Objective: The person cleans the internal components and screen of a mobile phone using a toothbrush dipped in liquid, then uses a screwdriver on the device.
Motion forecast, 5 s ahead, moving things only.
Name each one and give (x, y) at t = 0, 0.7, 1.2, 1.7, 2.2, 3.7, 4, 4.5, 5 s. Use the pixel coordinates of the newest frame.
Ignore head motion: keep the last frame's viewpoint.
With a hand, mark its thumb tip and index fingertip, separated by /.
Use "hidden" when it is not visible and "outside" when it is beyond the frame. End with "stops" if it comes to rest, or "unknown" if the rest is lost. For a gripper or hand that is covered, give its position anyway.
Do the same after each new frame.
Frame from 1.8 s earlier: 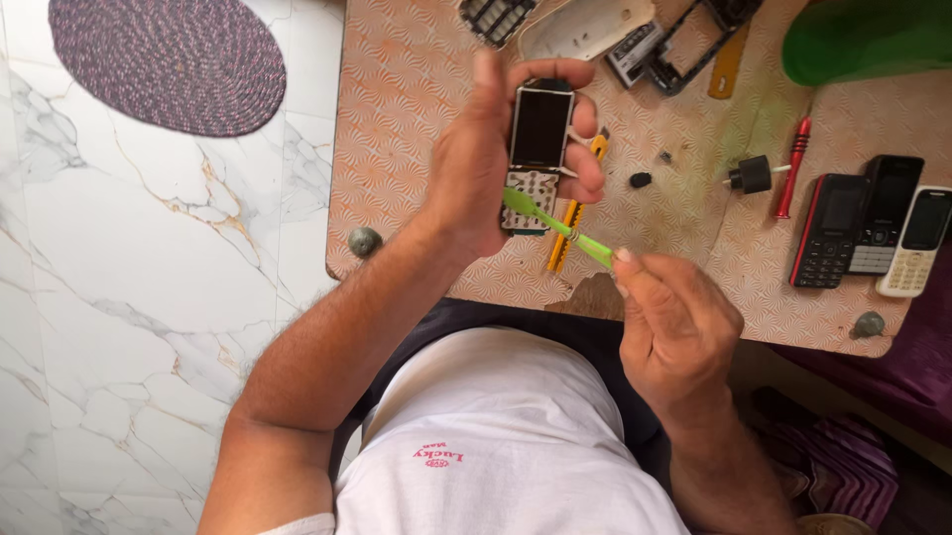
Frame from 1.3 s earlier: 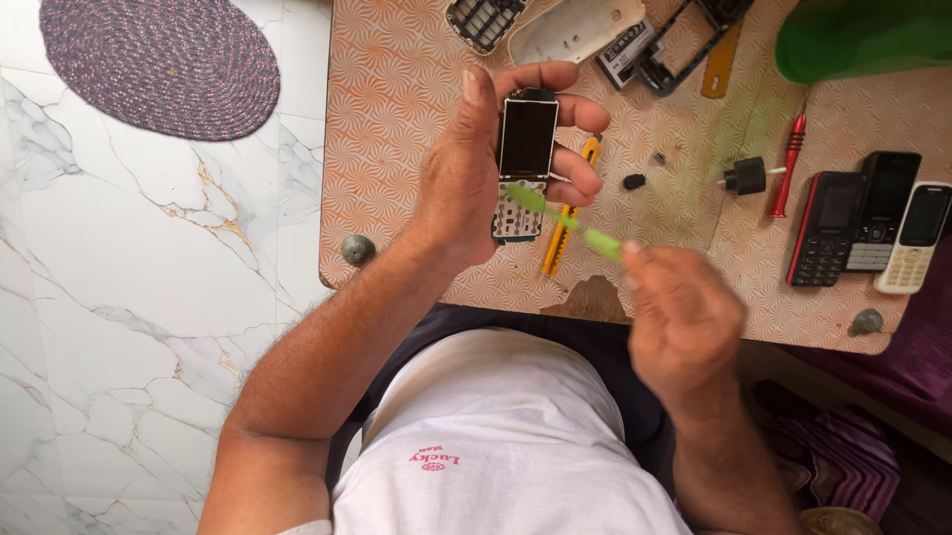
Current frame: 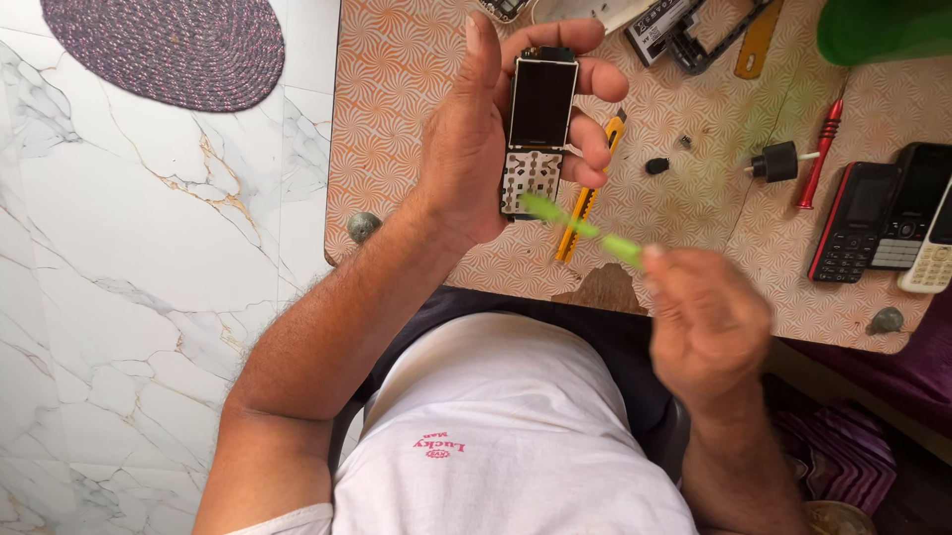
phone circuit board with screen: (538, 134) (550, 140) (554, 142) (556, 206) (554, 209) (559, 209) (557, 204) (544, 195) (538, 199)
green toothbrush: (601, 238) (625, 204) (605, 212) (723, 202) (671, 197) (665, 184) (667, 182) (662, 189) (622, 197)
left hand: (462, 20)/(596, 27) (481, 39)/(607, 51) (496, 39)/(614, 55) (556, 219)/(629, 139) (560, 217)/(630, 148) (567, 220)/(626, 149) (568, 206)/(621, 146) (566, 195)/(615, 129) (488, 89)/(621, 124)
right hand: (645, 269)/(651, 254) (670, 238)/(675, 227) (663, 248)/(667, 234) (759, 243)/(785, 226) (713, 222)/(725, 212) (708, 216)/(714, 206) (727, 216)/(737, 200) (720, 229)/(727, 213) (700, 221)/(698, 208)

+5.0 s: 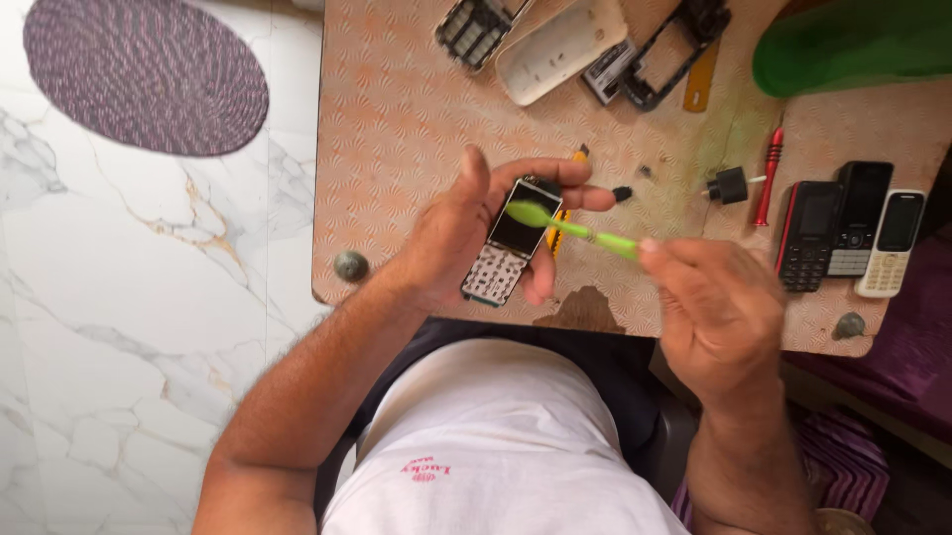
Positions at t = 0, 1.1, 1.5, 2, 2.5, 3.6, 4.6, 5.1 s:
phone circuit board with screen: (512, 241) (519, 240) (517, 237) (517, 242) (521, 240) (520, 256) (536, 254) (539, 244)
green toothbrush: (591, 235) (593, 218) (598, 242) (631, 222) (610, 228) (666, 233) stops
left hand: (459, 147)/(585, 169) (453, 142)/(597, 175) (458, 140)/(593, 173) (461, 146)/(595, 178) (462, 150)/(592, 177) (532, 262)/(587, 201) (561, 246)/(593, 210) (562, 245)/(585, 224)
right hand: (664, 255)/(660, 244) (650, 257)/(644, 239) (674, 265)/(660, 253) (672, 254)/(664, 244) (658, 251)/(654, 239) (702, 268)/(718, 255) stops

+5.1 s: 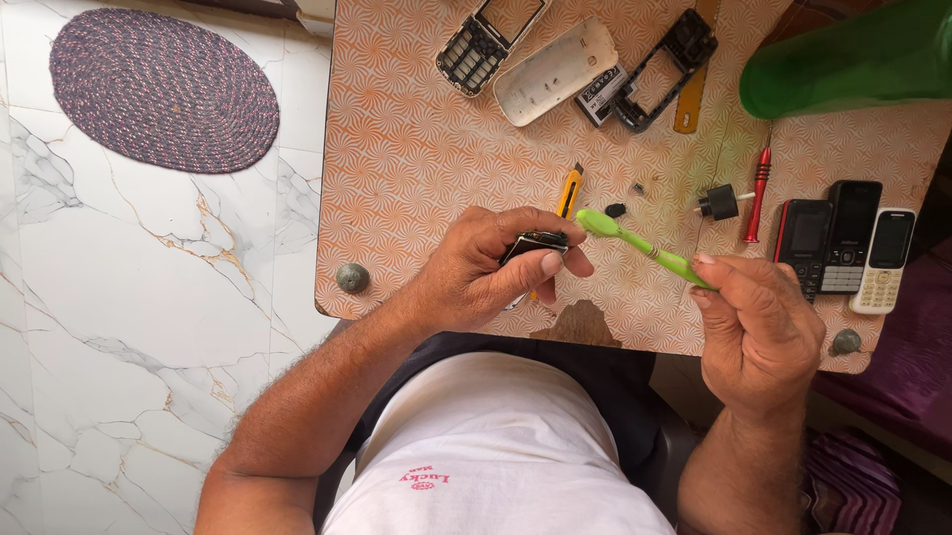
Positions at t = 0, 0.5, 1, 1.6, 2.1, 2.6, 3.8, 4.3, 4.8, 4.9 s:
green toothbrush: (653, 251) (634, 255) (632, 255) (633, 252) (633, 256) (635, 255) (614, 256) (627, 255) (643, 251) (620, 253)
left hand: (555, 260)/(577, 240) (559, 264)/(580, 235) (551, 257)/(585, 243) (549, 250)/(582, 238) (545, 245)/(578, 239) (539, 247)/(578, 243) (526, 255)/(563, 248) (529, 249)/(564, 240) (523, 242)/(562, 237) (521, 237)/(560, 235)
right hand: (688, 280)/(707, 264) (674, 282)/(685, 265) (671, 282)/(682, 266) (672, 281)/(683, 265) (671, 282)/(682, 266) (673, 283)/(688, 265) (669, 273)/(674, 265) (680, 268)/(688, 259) (678, 265)/(691, 263) (672, 266)/(684, 266)

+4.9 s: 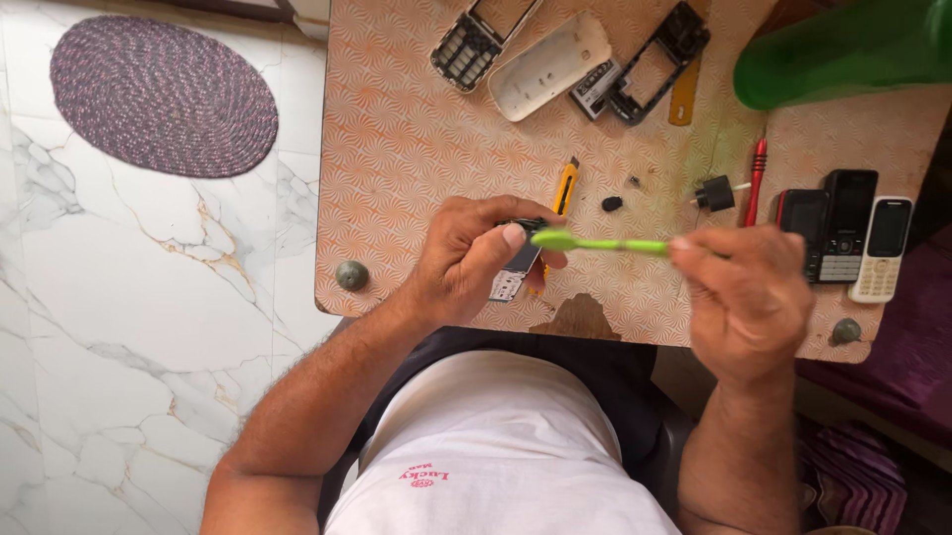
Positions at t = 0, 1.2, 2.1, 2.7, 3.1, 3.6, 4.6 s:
phone circuit board with screen: (518, 260) (524, 256) (518, 257) (513, 243) (498, 232) (488, 225) (499, 212)
green toothbrush: (620, 245) (641, 229) (623, 229) (619, 232) (591, 247) (554, 243) (576, 256)
left hand: (521, 229)/(561, 227) (523, 236)/(557, 225) (521, 234)/(556, 223) (507, 207)/(546, 203) (487, 179)/(534, 179) (450, 164)/(525, 161) (486, 153)/(534, 144)
right hand: (673, 258)/(685, 257) (679, 253)/(685, 240) (675, 255)/(681, 238) (668, 247)/(674, 240) (649, 260)/(643, 251) (615, 256)/(606, 248) (646, 278)/(629, 263)

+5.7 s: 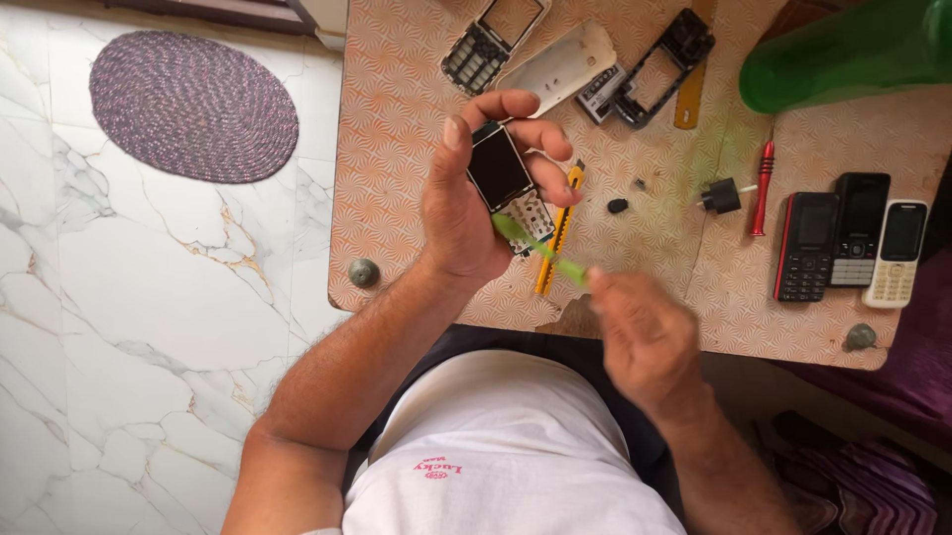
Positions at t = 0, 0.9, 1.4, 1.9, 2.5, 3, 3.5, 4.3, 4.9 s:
phone circuit board with screen: (509, 189) (499, 185) (504, 172) (492, 177) (494, 175) (499, 183) (512, 188) (514, 205) (525, 207)
green toothbrush: (553, 259) (573, 242) (550, 265) (579, 247) (584, 252) (580, 255) (559, 252) (572, 232) (590, 245)
left hand: (448, 127)/(526, 116) (427, 122)/(510, 106) (425, 117)/(506, 100) (420, 116)/(502, 100) (418, 110)/(504, 102) (427, 119)/(514, 107) (429, 121)/(531, 109) (429, 123)/(560, 119) (451, 114)/(586, 128)
right hand: (601, 293)/(599, 269) (603, 290)/(596, 268) (602, 295)/(595, 280) (601, 294)/(599, 287) (621, 297)/(615, 278) (614, 291)/(609, 269) (608, 287)/(607, 268) (609, 278)/(612, 254) (612, 290)/(622, 263)

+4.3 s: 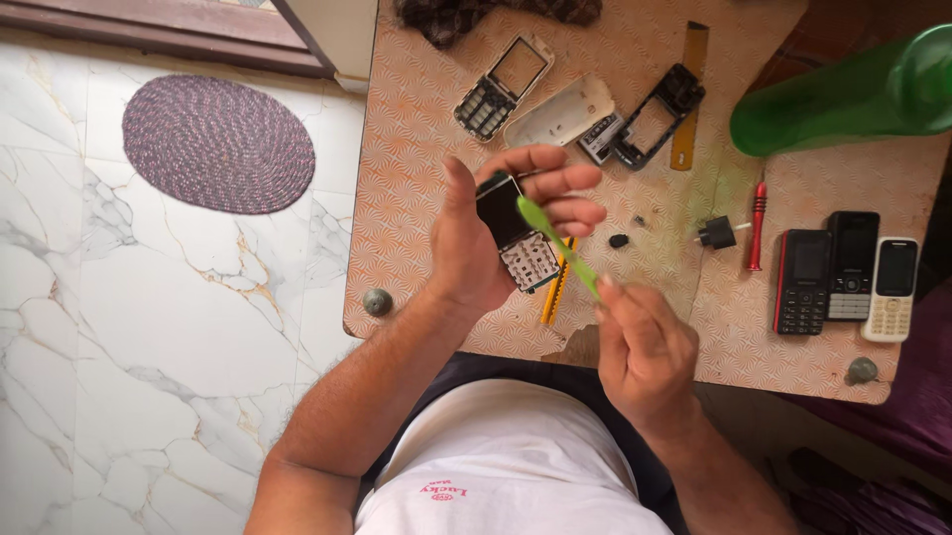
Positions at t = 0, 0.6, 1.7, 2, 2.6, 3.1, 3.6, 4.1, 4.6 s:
phone circuit board with screen: (515, 232) (525, 234) (534, 223) (517, 215) (510, 241) (499, 233) stops
green toothbrush: (570, 257) (587, 270) (610, 247) (515, 273) (658, 240) (624, 251) (611, 266) (609, 264) (617, 261)
left hand: (437, 158)/(557, 153) (457, 149)/(581, 162) (459, 162)/(534, 135) (506, 185)/(523, 141) (510, 247)/(559, 180) (480, 181)/(549, 180) (480, 178)/(560, 180) (471, 173)/(561, 182) (468, 169)/(551, 178)
right hand: (605, 301)/(607, 278) (608, 312)/(617, 286) (573, 269)/(622, 254) (532, 281)/(561, 276) (667, 280)/(679, 258) (641, 282)/(655, 272) (622, 286)/(638, 280) (622, 286)/(636, 277) (625, 279)/(639, 271)

